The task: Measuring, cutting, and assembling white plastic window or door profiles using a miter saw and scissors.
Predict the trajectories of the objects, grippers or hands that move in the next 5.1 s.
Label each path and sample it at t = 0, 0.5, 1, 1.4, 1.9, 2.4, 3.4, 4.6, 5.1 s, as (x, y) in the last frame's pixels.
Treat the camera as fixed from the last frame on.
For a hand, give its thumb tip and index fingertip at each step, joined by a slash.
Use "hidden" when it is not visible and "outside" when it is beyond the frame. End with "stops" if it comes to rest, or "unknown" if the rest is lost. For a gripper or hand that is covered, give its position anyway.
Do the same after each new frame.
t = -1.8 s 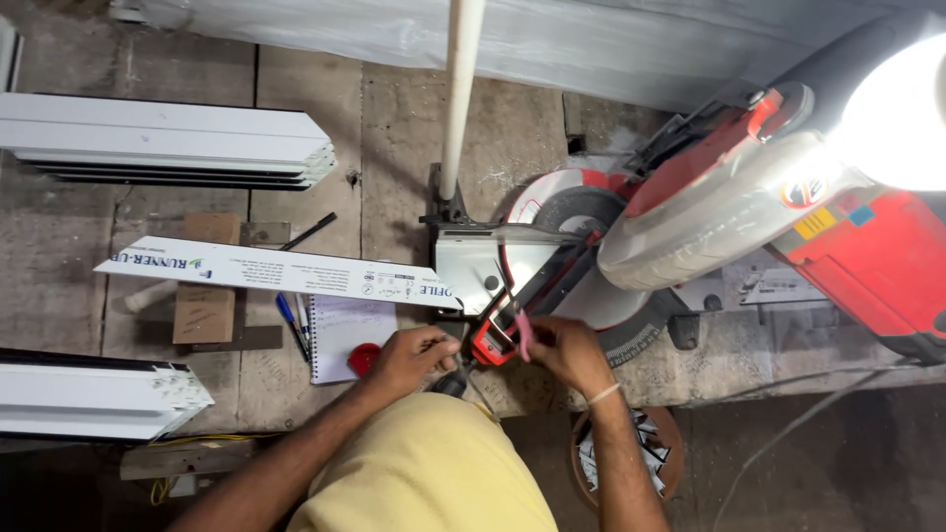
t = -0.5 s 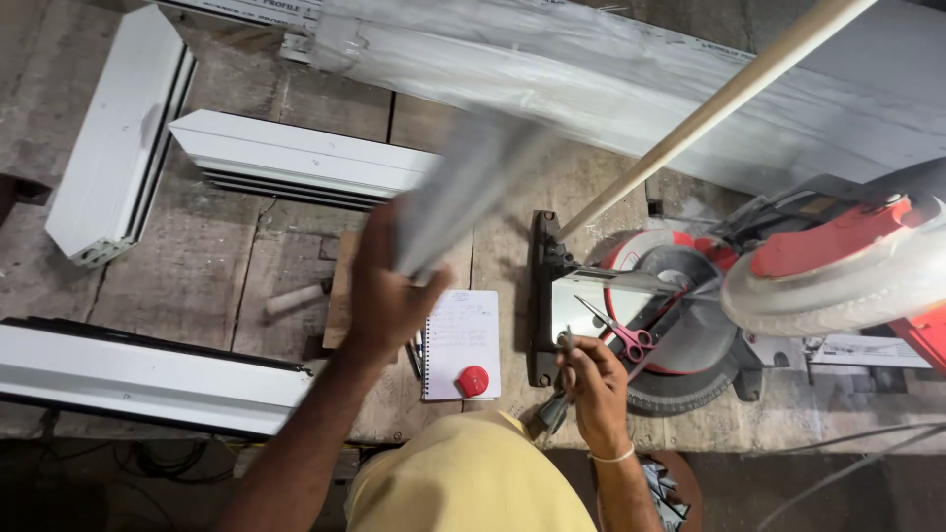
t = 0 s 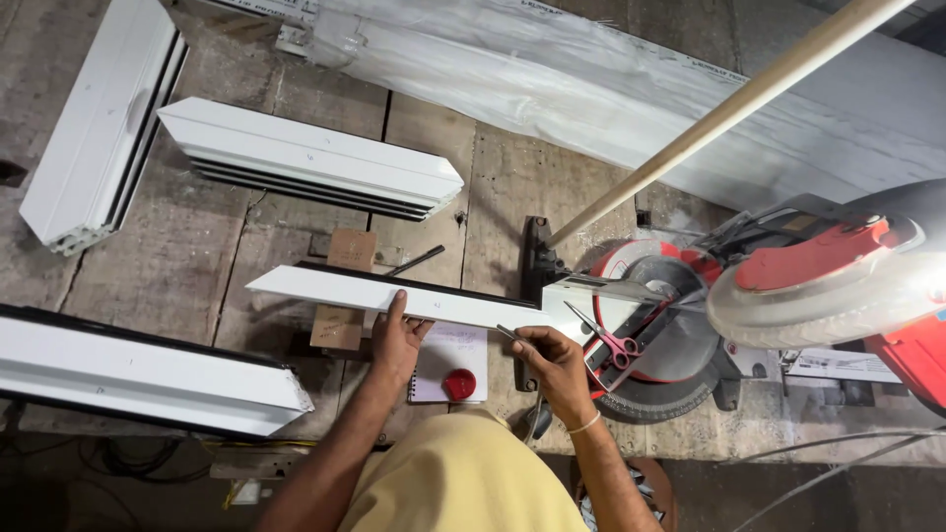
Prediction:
thin gray seal strip: (517, 340) (483, 371) (569, 342) (567, 342) (556, 353) (555, 358) (547, 343) (569, 350) (566, 343)
left hand: (400, 296)/(412, 295) (478, 366)/(476, 371) (465, 307)/(466, 313) (463, 308)/(465, 316) (455, 315)/(458, 321) (452, 313)/(456, 320) (460, 302)/(460, 308) (474, 303)/(475, 322) (474, 303)/(474, 317)
right hand: (520, 345)/(518, 334) (490, 375)/(492, 366) (572, 339)/(572, 332) (566, 337)/(565, 331) (561, 358)/(552, 342) (563, 360)/(558, 349) (536, 359)/(544, 343) (493, 365)/(491, 352) (472, 372)/(470, 338)

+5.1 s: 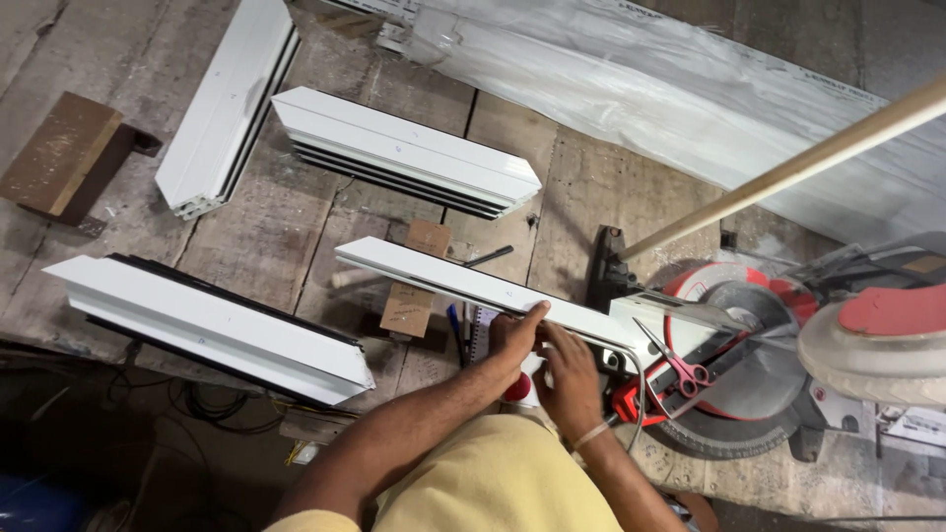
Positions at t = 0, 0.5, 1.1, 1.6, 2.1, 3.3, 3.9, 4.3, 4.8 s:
pink-handled scissors: (677, 365) (677, 365) (677, 365) (677, 365) (701, 356) (611, 404) (653, 424) (656, 398) (666, 384)
thin gray seal strip: (636, 362) (632, 363) (634, 361) (645, 370) (678, 374) stops
left hand: (545, 306)/(542, 321) (547, 312)/(543, 329) (550, 311)/(548, 325) (554, 314)/(552, 335) (546, 306)/(542, 320) (591, 399)/(587, 383) (597, 369)/(597, 365) (574, 322)/(574, 324) (569, 317)/(574, 322)
right hand: (535, 374)/(537, 340) (529, 367)/(531, 334) (567, 372)/(569, 361) (567, 374)/(567, 361) (706, 380)/(713, 368) (619, 430)/(619, 420) (635, 443)/(619, 430) (647, 419)/(631, 411) (657, 411)/(640, 401)

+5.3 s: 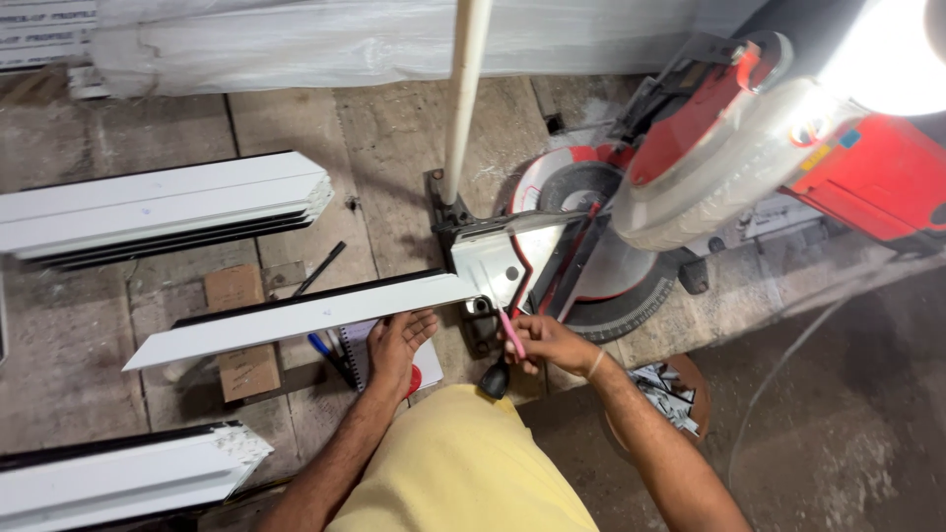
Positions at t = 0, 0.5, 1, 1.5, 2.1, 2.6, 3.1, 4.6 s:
white mitered profile with black seal: (300, 318) (300, 323) (300, 323) (297, 318) (293, 308) (293, 308) (293, 308) (218, 196)
pink-handled scissors: (506, 322) (511, 323) (532, 310) (524, 308) (527, 299) (539, 301) (550, 318) (531, 310)
stack of white mitered profiles: (155, 205) (155, 205) (155, 205) (155, 205) (149, 192) (162, 187) (152, 141) (156, 120)
left hand: (403, 307)/(416, 305) (396, 310)/(415, 311) (405, 351)/(393, 325) (313, 342)/(294, 300) (63, 210)/(118, 236) (139, 167)/(171, 212) (135, 117)/(168, 174) (268, 212)/(260, 169)
right hand: (513, 346)/(506, 343) (523, 339)/(497, 337) (546, 326)/(514, 325) (542, 326)/(511, 323) (541, 313)/(513, 312) (553, 318)/(526, 314) (561, 325)/(536, 327) (543, 329)/(519, 332)

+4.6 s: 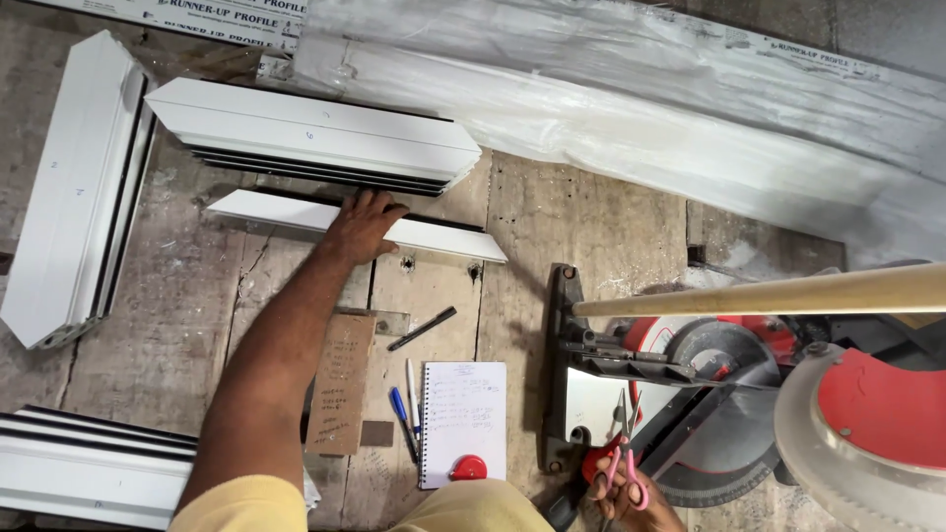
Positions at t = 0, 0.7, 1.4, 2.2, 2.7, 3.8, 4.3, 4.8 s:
white mitered profile with printed film: (96, 458) (96, 458) (96, 458) (96, 458) (96, 458) (206, 396) (412, 382) (420, 382)
pink-handled scissors: (624, 451) (631, 446) (615, 448) (586, 410) (685, 434) stops
thin gray seal strip: hidden hidden (619, 460) outside outside (611, 490) (622, 459) (661, 460)
left hand: (396, 253)/(404, 208) (405, 443)/(396, 430) (607, 460)/(614, 454) outside/(485, 523) outside (72, 497)/(61, 421) (341, 406)/(366, 373) (402, 408)/(436, 399)
right hand: (634, 480)/(599, 463) (664, 506)/(621, 476) (664, 508)/(636, 485) (579, 481)/(585, 451) outside (607, 492)/(606, 489) (619, 465)/(623, 443) (665, 461)/(663, 447)

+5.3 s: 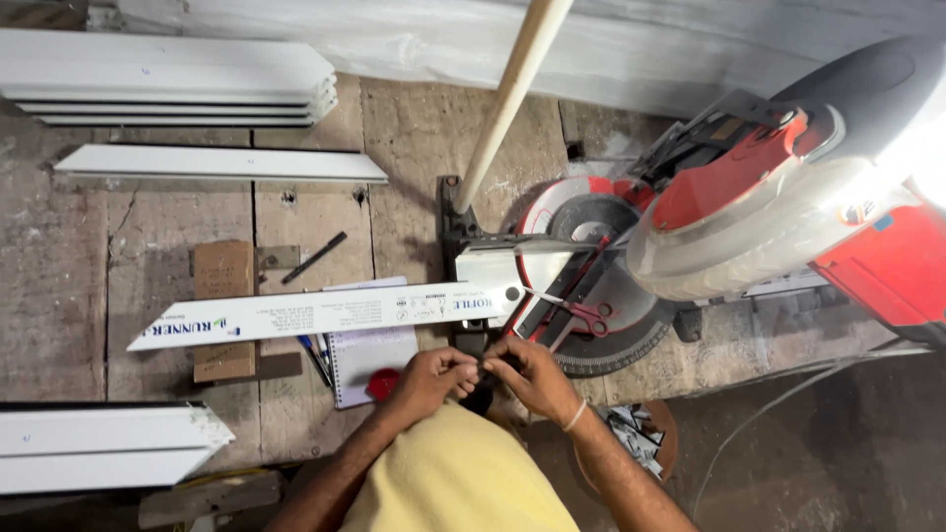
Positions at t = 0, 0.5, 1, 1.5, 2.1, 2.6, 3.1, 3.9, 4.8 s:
thin gray seal strip: (482, 365) (529, 341) (520, 324) (515, 325) (513, 327) (514, 341) (507, 345) (510, 355) (503, 346)
left hand: (469, 369)/(475, 366) (430, 329)/(424, 328) (403, 307)/(406, 303) (404, 309)/(407, 305) (404, 312)/(407, 308) (405, 317)/(408, 317) (400, 320)/(404, 319) (394, 323)/(398, 321) (393, 322)/(397, 320)
right hand: (488, 366)/(490, 361) (530, 330)/(527, 324) (524, 322)/(518, 318) (516, 325)/(509, 320) (513, 327)/(507, 323) (504, 359)/(499, 319) (509, 353)/(504, 343) (509, 370)/(505, 338) (498, 355)/(493, 345)

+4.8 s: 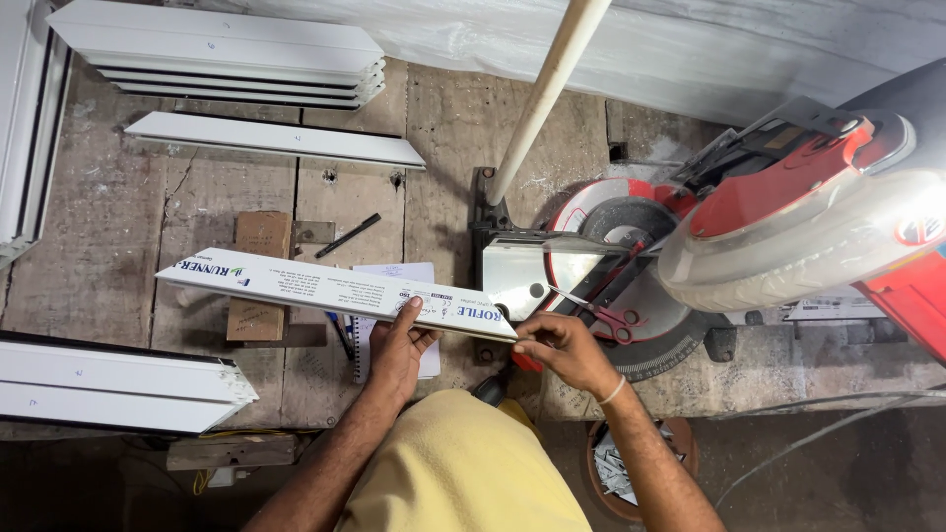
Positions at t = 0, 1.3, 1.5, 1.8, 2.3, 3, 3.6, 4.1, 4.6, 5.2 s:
pink-handled scissors: (600, 313) (600, 313) (600, 313) (600, 313) (600, 313) (600, 313) (580, 304) (594, 316) (601, 319) (539, 386)
thin gray seal strip: (523, 343) (524, 325) (527, 327) (521, 324) (522, 319) (526, 332) (541, 346) stops
left hand: (415, 304)/(420, 304) (432, 283)/(434, 285) (436, 284)/(437, 291) (429, 287)/(429, 285) (431, 288)/(435, 289) (434, 290)/(434, 291) (428, 302)/(429, 287) (428, 301)/(434, 294) stops
right hand: (516, 350)/(512, 339) (444, 342)/(444, 327) (432, 346)/(425, 328) (460, 353)/(462, 328) (458, 352)/(457, 335) (443, 362)/(436, 336) (598, 326)/(601, 303) (627, 336)/(621, 320) (621, 346)/(620, 321) (551, 414)/(529, 403)

